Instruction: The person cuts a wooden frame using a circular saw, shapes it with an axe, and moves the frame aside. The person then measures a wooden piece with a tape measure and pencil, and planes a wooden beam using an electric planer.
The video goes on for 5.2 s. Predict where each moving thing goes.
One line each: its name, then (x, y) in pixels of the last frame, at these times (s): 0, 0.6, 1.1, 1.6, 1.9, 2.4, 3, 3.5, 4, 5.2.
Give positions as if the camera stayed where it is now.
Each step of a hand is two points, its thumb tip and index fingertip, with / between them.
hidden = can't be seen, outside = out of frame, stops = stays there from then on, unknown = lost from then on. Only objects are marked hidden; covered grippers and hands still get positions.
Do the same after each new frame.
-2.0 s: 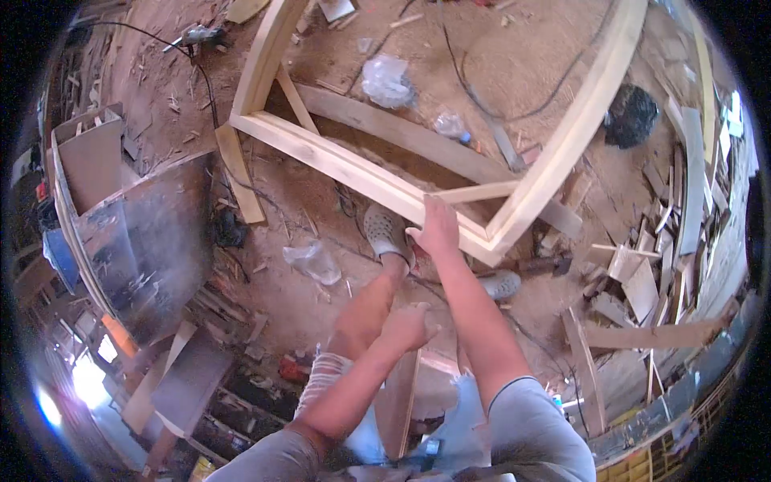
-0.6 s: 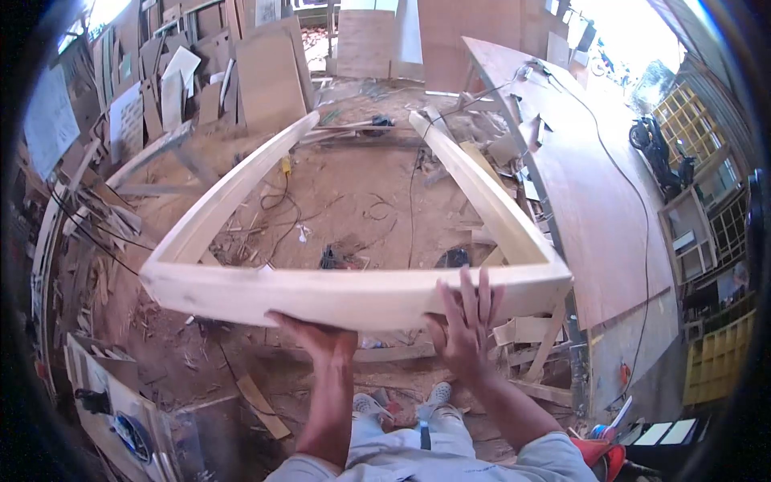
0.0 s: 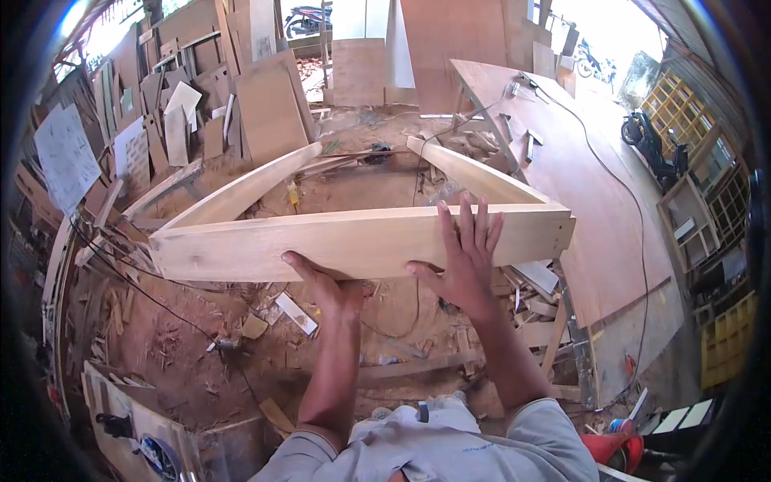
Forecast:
wooden door frame: (364, 245) (362, 229) (367, 282) (375, 408) (384, 416) stops
circular saw: (342, 284) (342, 284) (342, 284) (342, 284) (342, 284) (342, 284) (342, 284) (345, 293) (368, 327) (484, 329)
left hand: (282, 260)/(309, 231) (280, 250)/(304, 218) (293, 295)/(319, 265) (345, 403)/(361, 386) (367, 402)/(373, 393) (368, 396)/(375, 395) (413, 385)/(409, 385) (400, 387)/(394, 388) (423, 397)/(419, 396) (447, 404)/(438, 405)

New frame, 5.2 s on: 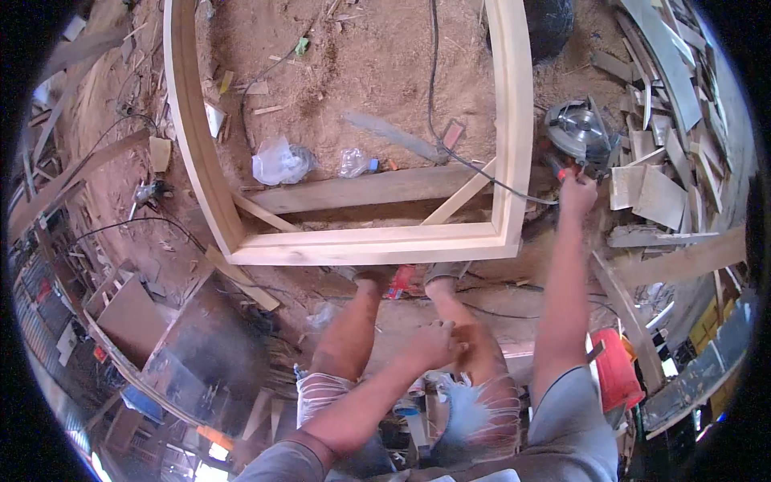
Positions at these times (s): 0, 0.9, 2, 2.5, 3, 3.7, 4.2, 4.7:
wooden door frame: (373, 246) (373, 246) (365, 288) (260, 320) hidden hidden hidden hidden
left hand: (465, 344)/(447, 326) (452, 340)/(439, 323) (360, 326)/(357, 310) unknown
right hand: (571, 171)/(579, 177) (600, 111)/(609, 109) (307, 321)/(346, 318) unknown

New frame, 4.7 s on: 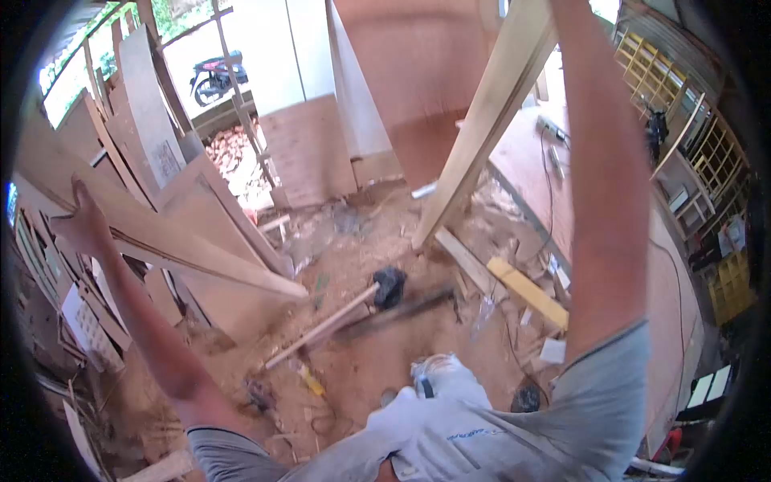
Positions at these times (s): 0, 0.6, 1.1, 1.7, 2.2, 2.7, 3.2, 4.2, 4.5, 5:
wooden door frame: (169, 241) (170, 167) (158, 102) outside outside (142, 72) (153, 125) (228, 63) (219, 57) (196, 53)
left hand: (84, 175)/(64, 214) (142, 130)/(125, 150) (160, 109)/(145, 121) (163, 104)/(150, 113) (166, 104)/(152, 113) (176, 135)/(165, 142) (172, 168)/(165, 178) (171, 126)/(161, 141) (191, 105)/(182, 117) (195, 90)/(189, 99)
right hand: outside (431, 19)/(461, 18) (414, 15)/(442, 10) (403, 11)/(421, 8) (401, 11)/(420, 10) (417, 26)/(433, 29) (443, 38)/(455, 51) (439, 13)/(455, 23) (410, 16)/(420, 25) (348, 7)/(358, 12)

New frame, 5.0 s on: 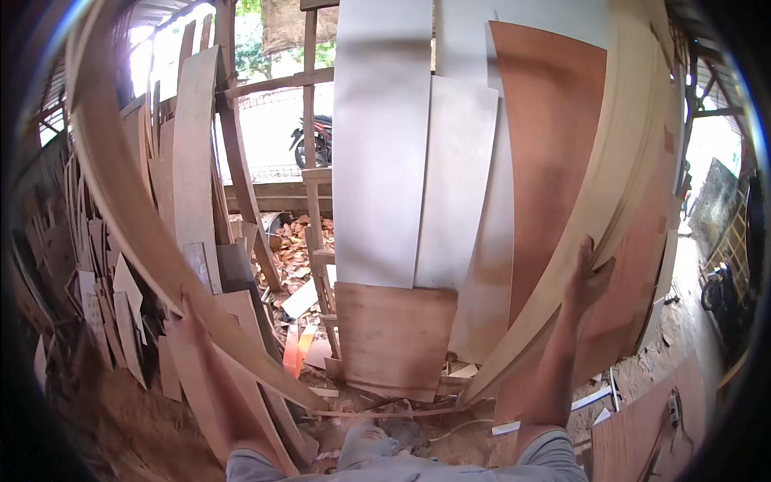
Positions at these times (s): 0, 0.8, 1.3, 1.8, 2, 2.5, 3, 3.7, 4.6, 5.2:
wooden door frame: (151, 247) (370, 2) (370, 9) (372, 7) (371, 7) (274, 285) stops
left hand: (185, 291)/(179, 292) (258, 204)/(248, 209) (265, 202)/(253, 205) (258, 234)/(258, 236) (263, 273)/(262, 274) (333, 432)/(334, 435) (345, 423)/(341, 429) (445, 390)/(415, 373) outside outside
right hand: (586, 238)/(595, 252) (489, 166)/(505, 173) (487, 167)/(505, 172) (498, 213)/(501, 222) (502, 228)/(504, 234) (493, 324)/(493, 326) (475, 406)/(479, 405) (405, 379)/(380, 404) outside outside

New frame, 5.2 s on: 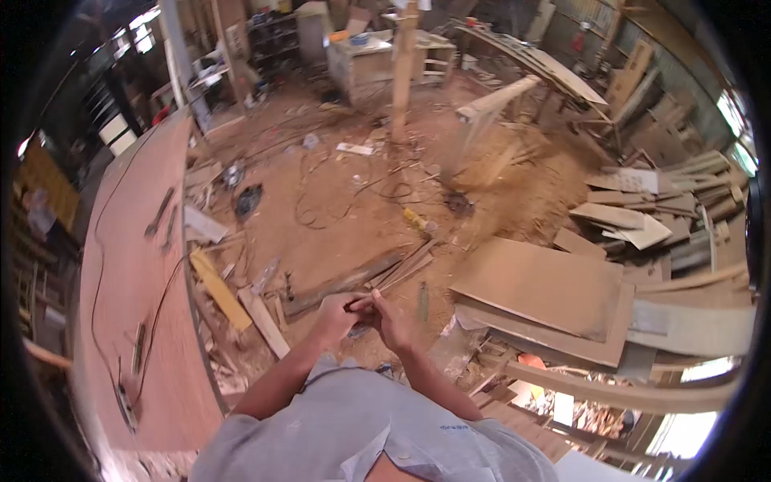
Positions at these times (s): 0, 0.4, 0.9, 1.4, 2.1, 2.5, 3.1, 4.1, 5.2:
left hand: (367, 308)/(372, 301) (336, 276)/(337, 274) (276, 189)/(281, 189) (285, 146)/(286, 149) (331, 82)/(331, 83) (345, 15)/(349, 18) (438, 13)/(442, 19) (469, 44)/(467, 47) (425, 39)/(415, 37)
right hand: (379, 292)/(354, 307) (332, 264)/(315, 280) (266, 178)/(261, 198) (283, 128)/(278, 143) (343, 71)/(342, 76) (395, 58)/(395, 63) (447, 58)/(447, 61) (482, 59)/(482, 62) (454, 33)/(457, 35)

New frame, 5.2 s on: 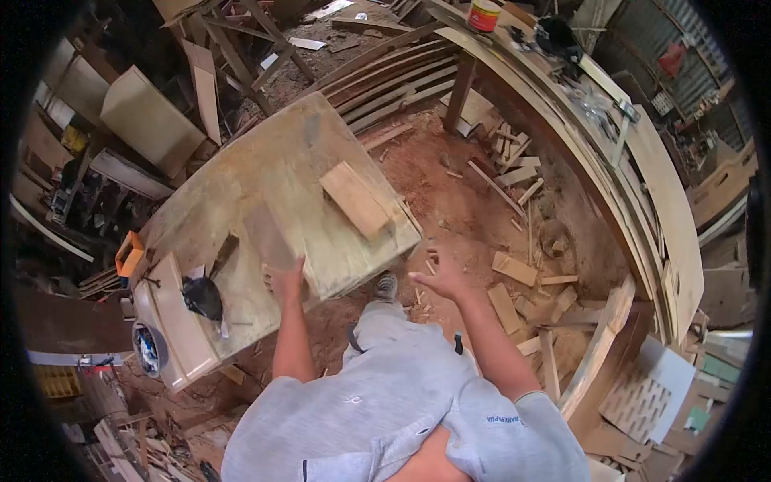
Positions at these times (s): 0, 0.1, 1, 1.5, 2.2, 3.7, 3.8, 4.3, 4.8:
light tan wooden block: (355, 199) (355, 199) (472, 252) (553, 427) (548, 457) outside outside outside hidden
grey-brown wooden block: (270, 240) (269, 240) (275, 258) (423, 254) (587, 412) hidden hidden hidden hidden
left hand: (300, 260)/(264, 263) (302, 258)/(263, 261) (303, 258)/(280, 258) (435, 279)/(425, 261) (586, 398)/(607, 396) (529, 479)/(534, 481) (523, 481)/outside outside outside
right hand: (410, 276)/(430, 248) (387, 254)/(406, 221) (475, 270)/(464, 266) (530, 434)/(549, 439) (519, 468)/(541, 466) outside outside outside outside

